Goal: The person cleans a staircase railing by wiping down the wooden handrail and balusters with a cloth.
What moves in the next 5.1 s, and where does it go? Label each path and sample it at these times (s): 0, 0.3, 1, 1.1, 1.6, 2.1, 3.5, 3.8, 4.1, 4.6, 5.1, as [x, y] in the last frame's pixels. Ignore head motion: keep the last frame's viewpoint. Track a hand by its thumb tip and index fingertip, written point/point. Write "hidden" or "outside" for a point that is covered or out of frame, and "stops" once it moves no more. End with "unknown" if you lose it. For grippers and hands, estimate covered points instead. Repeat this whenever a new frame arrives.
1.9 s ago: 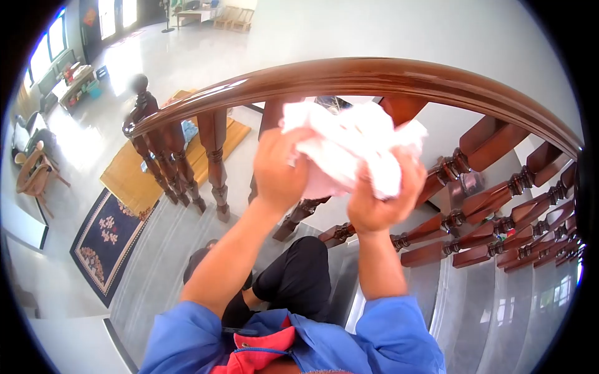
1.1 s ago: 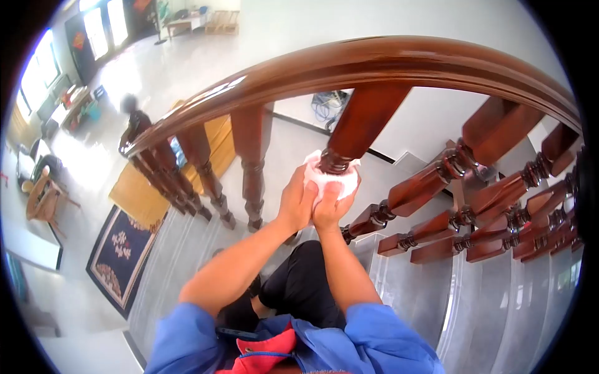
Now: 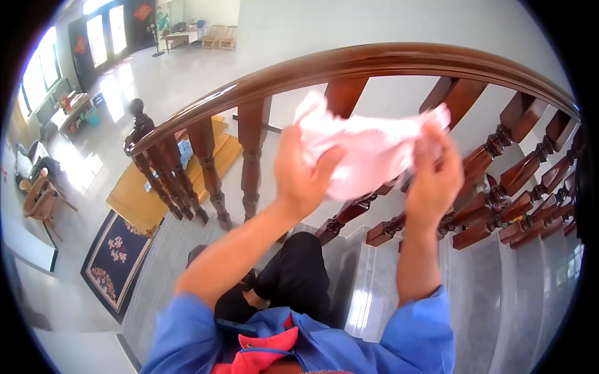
pink cloth: [367, 150] [418, 66] [218, 118] [204, 124] [212, 119] [317, 110] [298, 212] [356, 212] [439, 117] [361, 203] [348, 216]
left hand: [343, 144]/[320, 112] [410, 75]/[395, 48] [202, 113]/[190, 105] [189, 118]/[177, 112] [198, 116]/[190, 106] [294, 116]/[285, 104] [296, 193]/[291, 187] [344, 197]/[333, 184] [423, 79]/[422, 85] [356, 200]/[359, 182] [336, 201]/[326, 192]
right hand: [437, 119]/[440, 107] [434, 23]/[446, 13] [208, 89]/[225, 91] [194, 99]/[208, 98] [204, 102]/[213, 96] [340, 92]/[351, 74] [309, 207]/[318, 202] [375, 213]/[387, 206] [471, 97]/[462, 87] [368, 202]/[363, 189] [366, 205]/[381, 197]

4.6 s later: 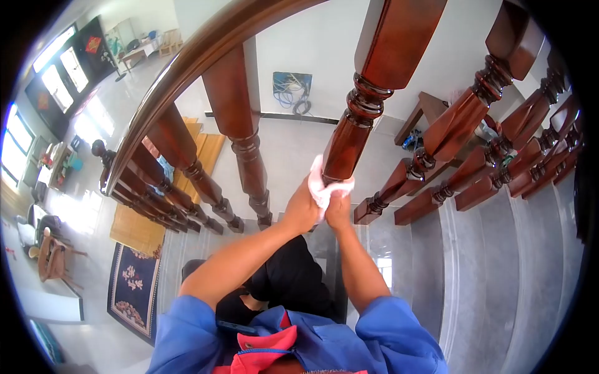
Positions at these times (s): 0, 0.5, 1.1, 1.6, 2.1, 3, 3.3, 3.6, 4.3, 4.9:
pink cloth: [328, 190] [311, 211] [271, 40] [144, 156] [142, 157] [228, 89] [248, 120] [258, 179] [228, 205] [166, 150]
left hand: [319, 188]/[320, 165] [294, 197]/[282, 188] [238, 32]/[192, 9] [126, 156]/[110, 150] [112, 153]/[111, 151] [202, 113]/[211, 79] [228, 134]/[225, 109] [244, 181]/[239, 160] [206, 193]/[200, 181] [154, 147]/[157, 130]
right hand: [335, 187]/[328, 171] [328, 196]/[346, 181] outside [119, 146]/[119, 142] [108, 178]/[102, 163] [239, 80]/[261, 49] [255, 118]/[266, 94] [271, 184]/[270, 173] [243, 223]/[256, 212] [150, 132]/[177, 93]

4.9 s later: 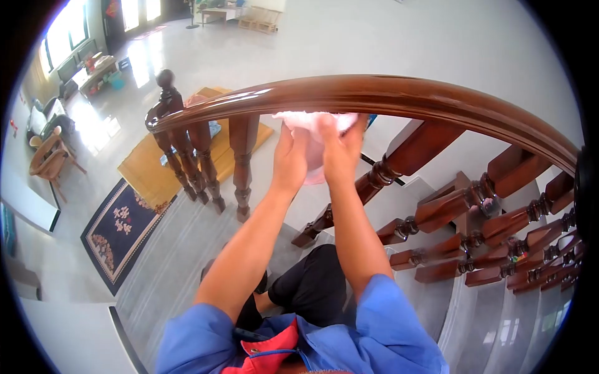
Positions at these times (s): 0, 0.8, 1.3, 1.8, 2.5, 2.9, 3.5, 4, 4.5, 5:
pink cloth: [314, 136] [299, 191] [353, 222] [385, 173] [385, 177] [350, 209] [340, 216] [334, 215] [326, 220] [330, 226]
left hand: [298, 124]/[302, 108] [289, 165]/[286, 158] [340, 199]/[338, 192] [389, 178]/[380, 142] [380, 172]/[382, 152] [331, 189]/[342, 187] [341, 193]/[347, 186] [322, 203]/[328, 198] [314, 211]/[320, 205] [320, 200]/[333, 198]
right hand: [326, 113]/[358, 95] [308, 184]/[315, 172] [356, 231]/[368, 221] [415, 173]/[397, 148] [417, 174]/[398, 148] [364, 208]/[364, 191] [359, 214]/[354, 199] [353, 213]/[345, 203] [338, 200]/[329, 194] [347, 222]/[338, 214]

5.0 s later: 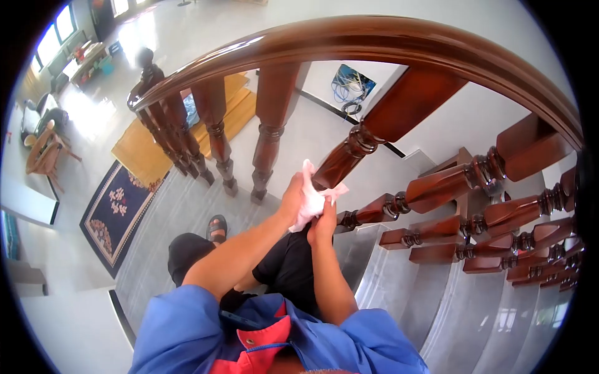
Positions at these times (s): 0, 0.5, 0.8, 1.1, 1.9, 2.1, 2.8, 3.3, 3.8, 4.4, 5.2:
pink cloth: [312, 199] [273, 167] [275, 135] [266, 128] [269, 150] [266, 171] [262, 174] [261, 182] [261, 196] [291, 195] [555, 147]
left hand: [299, 171]/[315, 169] [246, 143]/[251, 146] [253, 118]/[243, 110] [245, 123]/[253, 98] [248, 133]/[260, 130] [247, 152]/[257, 151] [249, 165]/[255, 168] [253, 175]/[255, 175] [255, 178]/[260, 177] [257, 163]/[266, 176] unknown
right hand: [331, 195]/[322, 186] [299, 163]/[295, 154] [304, 115]/[300, 105] [282, 89]/[257, 88] [281, 146]/[289, 130] [283, 154]/[270, 148] [277, 158]/[270, 155] [274, 168]/[268, 168] [274, 181]/[267, 179] [302, 200]/[318, 185] unknown

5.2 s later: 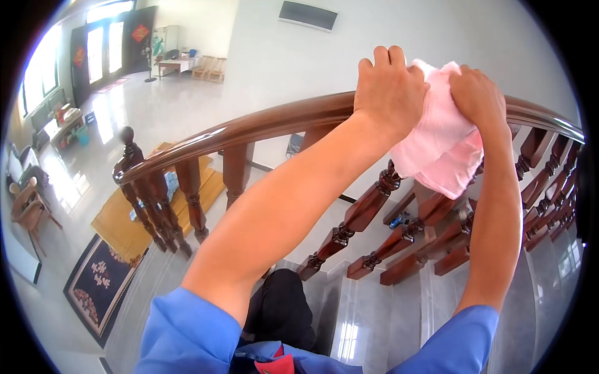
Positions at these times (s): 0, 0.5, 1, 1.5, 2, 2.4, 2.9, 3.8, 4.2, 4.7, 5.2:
pink cloth: [438, 129] [300, 142] [200, 165] [205, 168] [276, 179] [315, 170] [310, 168] [285, 231] [351, 227] [417, 151] [343, 237]
left hand: [423, 87]/[405, 63] [267, 121]/[251, 106] [174, 152]/[163, 147] [179, 156]/[173, 148] [259, 177]/[243, 166] [285, 155]/[274, 148] [297, 177]/[291, 158] [276, 211]/[272, 202] [341, 215]/[334, 201] [414, 153]/[406, 133] [337, 241]/[336, 222]
right hand: [452, 71]/[459, 74] [285, 95]/[299, 100] [188, 139]/[195, 139] [177, 136]/[186, 129] [284, 173]/[296, 148] [356, 163]/[369, 151] [330, 171]/[332, 154] [290, 242]/[291, 233] [373, 224]/[386, 215] [437, 148]/[431, 137] [353, 239]/[354, 223]

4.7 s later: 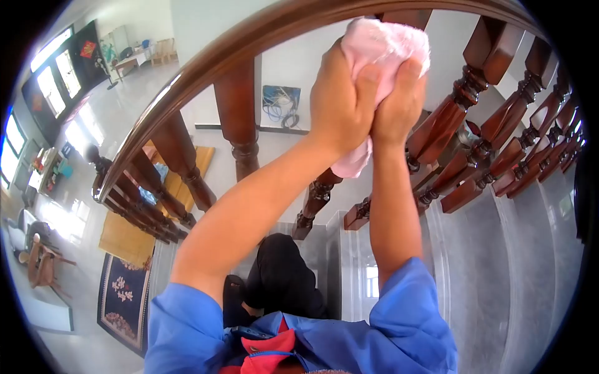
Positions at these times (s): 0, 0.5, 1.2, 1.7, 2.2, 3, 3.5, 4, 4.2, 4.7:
pink cloth: [382, 65] [321, 192] [272, 204] [250, 128] [242, 129] [254, 210] [253, 205] [238, 157] [247, 148] [249, 148]
left hand: [375, 68]/[359, 44] [315, 198]/[310, 175] [256, 195]/[234, 180] [224, 125]/[215, 116] [223, 138]/[224, 116] [239, 200]/[246, 194] [239, 192]/[246, 187] [223, 171]/[213, 141] [238, 177]/[219, 144] [226, 154]/[234, 140]
right hand: [412, 57]/[401, 44] [333, 193]/[332, 173] [290, 210]/[296, 197] [285, 78]/[282, 69] [250, 121]/[261, 101] [253, 215]/[259, 196] [244, 209]/[252, 192] [264, 157]/[264, 124] [276, 125]/[262, 115] [263, 145]/[264, 128]

